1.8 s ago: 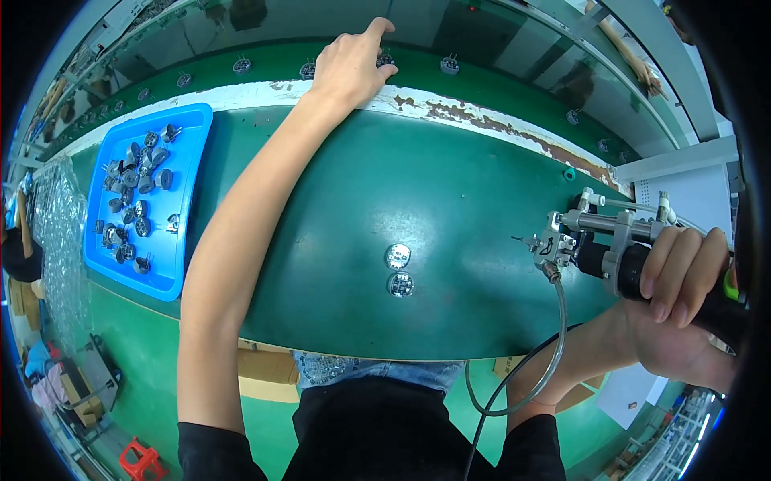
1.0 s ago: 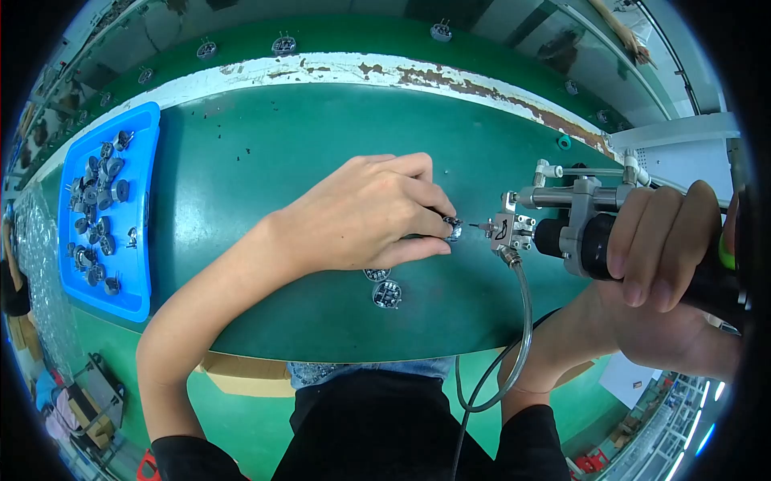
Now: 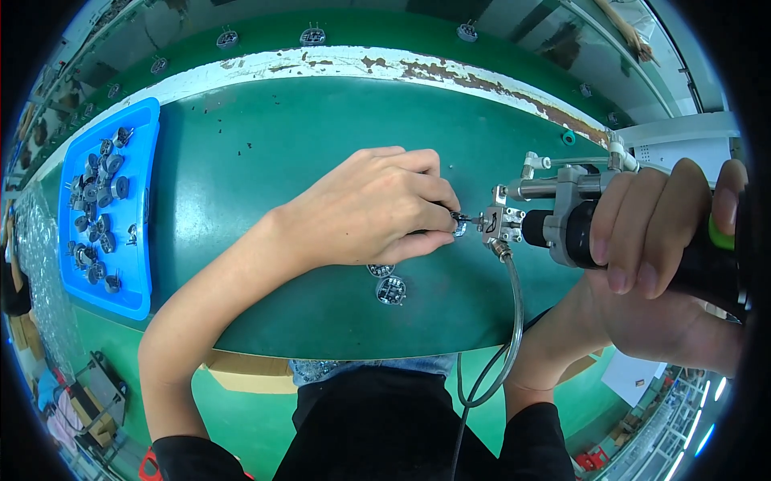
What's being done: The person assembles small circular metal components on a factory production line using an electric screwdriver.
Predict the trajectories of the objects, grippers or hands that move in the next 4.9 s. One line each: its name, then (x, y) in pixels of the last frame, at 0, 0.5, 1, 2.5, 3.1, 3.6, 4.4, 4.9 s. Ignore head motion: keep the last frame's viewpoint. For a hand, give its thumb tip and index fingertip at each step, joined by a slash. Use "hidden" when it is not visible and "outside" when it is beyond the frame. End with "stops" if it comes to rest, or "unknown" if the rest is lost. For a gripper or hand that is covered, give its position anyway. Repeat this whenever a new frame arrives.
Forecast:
black electric screwdriver with green trigger: (596, 233) (596, 223) (647, 244) (575, 203) (657, 239) (670, 244) (605, 229) (592, 220)
small round metal component: (457, 225) (456, 225) (451, 222) (451, 227) (438, 240) (414, 254) stops
small round metal component: (312, 36) (312, 36) (312, 36) (312, 36) (312, 36) (420, 42) (457, 222) (451, 220)
left hand: (438, 239)/(439, 227) (435, 239)/(437, 226) (443, 239)/(453, 207) (440, 235)/(479, 160) (421, 243)/(490, 164) (409, 47)/(407, 42) (432, 232)/(441, 222) (434, 234)/(443, 224)

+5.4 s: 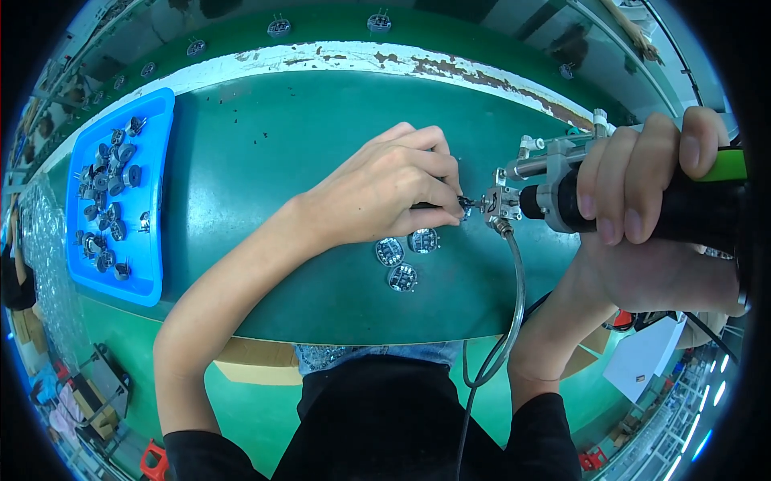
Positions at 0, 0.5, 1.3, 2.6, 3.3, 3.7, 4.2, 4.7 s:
black electric screwdriver with green trigger: (587, 200) (641, 239) (587, 211) (662, 235) (645, 216) (627, 214) (605, 196) (598, 188)
small round metal component: (460, 208) (462, 207) (463, 213) (435, 239) stops
small round metal component: (278, 28) (278, 28) (278, 28) (278, 28) (390, 31) (476, 192) (475, 199) (477, 201)
left hand: (444, 224)/(452, 215) (440, 225)/(459, 191) (446, 223)/(481, 174) (417, 227)/(483, 147) (388, 34)/(390, 30) (458, 201)/(462, 194) (458, 212)/(459, 205) (461, 211)/(464, 205)

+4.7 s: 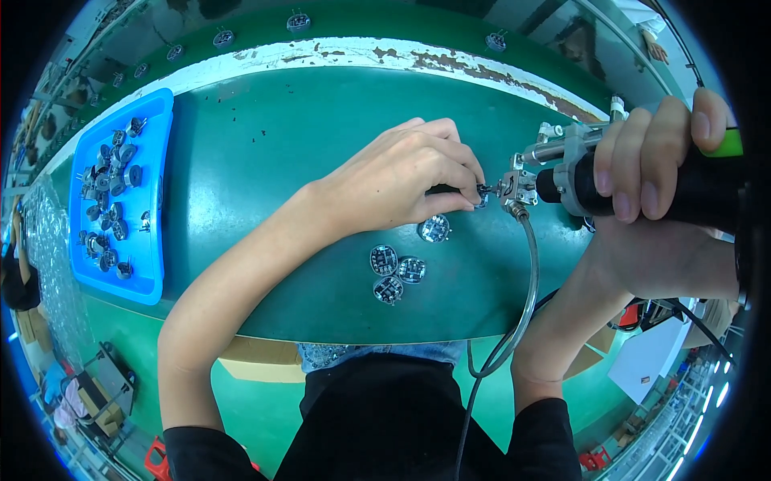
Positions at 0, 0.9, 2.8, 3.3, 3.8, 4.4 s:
black electric screwdriver with green trigger: (602, 183) (637, 205) (579, 146) (686, 216) hidden hidden
small round metal component: (478, 197) (467, 180) (473, 190) (455, 208) (457, 235) (457, 235)
small round metal component: (298, 23) (298, 23) (298, 23) (298, 23) (404, 27) (458, 192)
left hand: (463, 207)/(466, 202) (464, 202)/(471, 158) (462, 205)/(465, 179) (443, 222)/(455, 192) (402, 30)/(398, 21) (444, 202)/(448, 193)

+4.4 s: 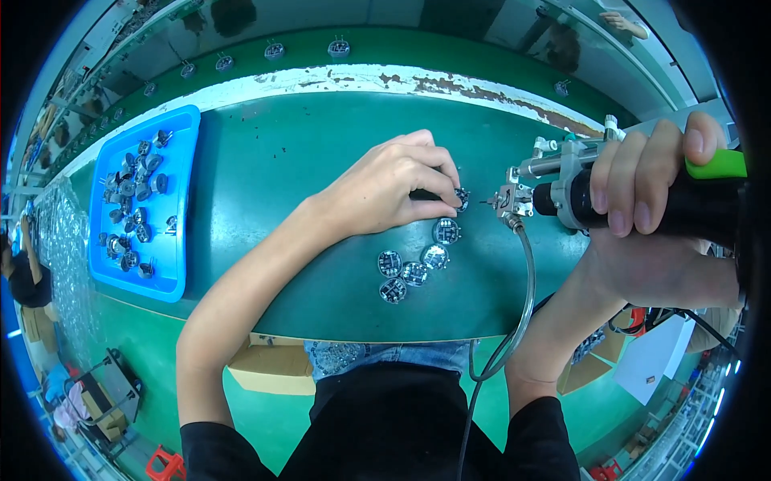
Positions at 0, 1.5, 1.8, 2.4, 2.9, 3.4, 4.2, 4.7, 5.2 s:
black electric screwdriver with green trigger: hidden hidden hidden hidden hidden (556, 170) (638, 203) (622, 192) hidden
small round metal component: (458, 200) (461, 199) (452, 198) (461, 208) (463, 207) (463, 209) (417, 213) stops
small round metal component: (339, 48) (339, 48) (339, 48) (339, 48) (339, 48) (339, 48) (451, 58) (475, 121) (462, 195)
left hand: (448, 212)/(451, 204) (444, 213)/(447, 204) (448, 213)/(464, 182) (456, 222)/(474, 184) (456, 223)/(473, 184) (455, 224)/(478, 174) (445, 64)/(444, 53) (463, 130)/(463, 118) (449, 212)/(457, 201)

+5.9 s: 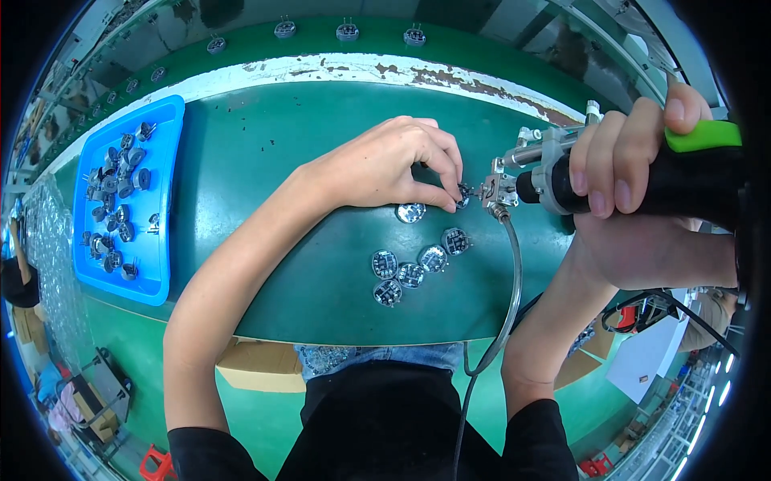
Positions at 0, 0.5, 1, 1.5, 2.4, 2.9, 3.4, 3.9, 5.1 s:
black electric screwdriver with green trigger: hidden hidden hidden hidden hidden hidden (637, 213) (631, 200) (583, 178)
small round metal component: (462, 196) (463, 197) (462, 197) (461, 197) (461, 196) (459, 194) (405, 222) stops
small round metal component: (284, 29) (284, 29) (284, 29) (284, 29) (284, 29) (284, 29) (284, 29) (390, 31) (454, 193)

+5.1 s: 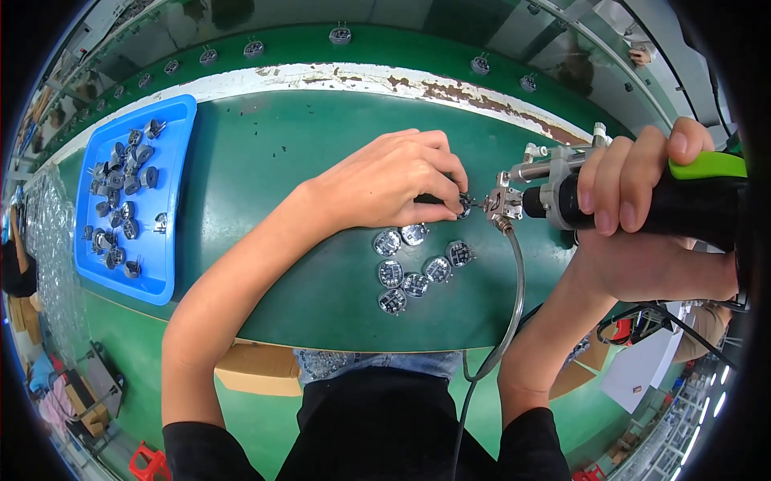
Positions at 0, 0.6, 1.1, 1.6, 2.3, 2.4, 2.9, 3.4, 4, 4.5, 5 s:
black electric screwdriver with green trigger: (585, 200) (577, 191) (570, 188) (625, 228) (566, 208) (562, 206) (553, 193) (645, 238) (625, 209) (625, 215) (586, 195)
small round metal component: (460, 207) (459, 207) (460, 207) (460, 205) (459, 216) (458, 216) (458, 217) (442, 222) (424, 226) stops
small round metal component: (341, 35) (341, 35) (341, 35) (341, 35) (341, 35) (341, 35) (341, 35) (341, 35) (435, 47) (484, 178) (473, 211)
left hand: (443, 218)/(450, 210) (444, 218)/(449, 212) (446, 218)/(449, 212) (445, 226)/(452, 208) (440, 230)/(470, 192) (440, 230)/(469, 192) (441, 230)/(474, 183) (426, 232)/(482, 174) (435, 56)/(436, 51) (450, 187)/(458, 176) (444, 221)/(453, 209)

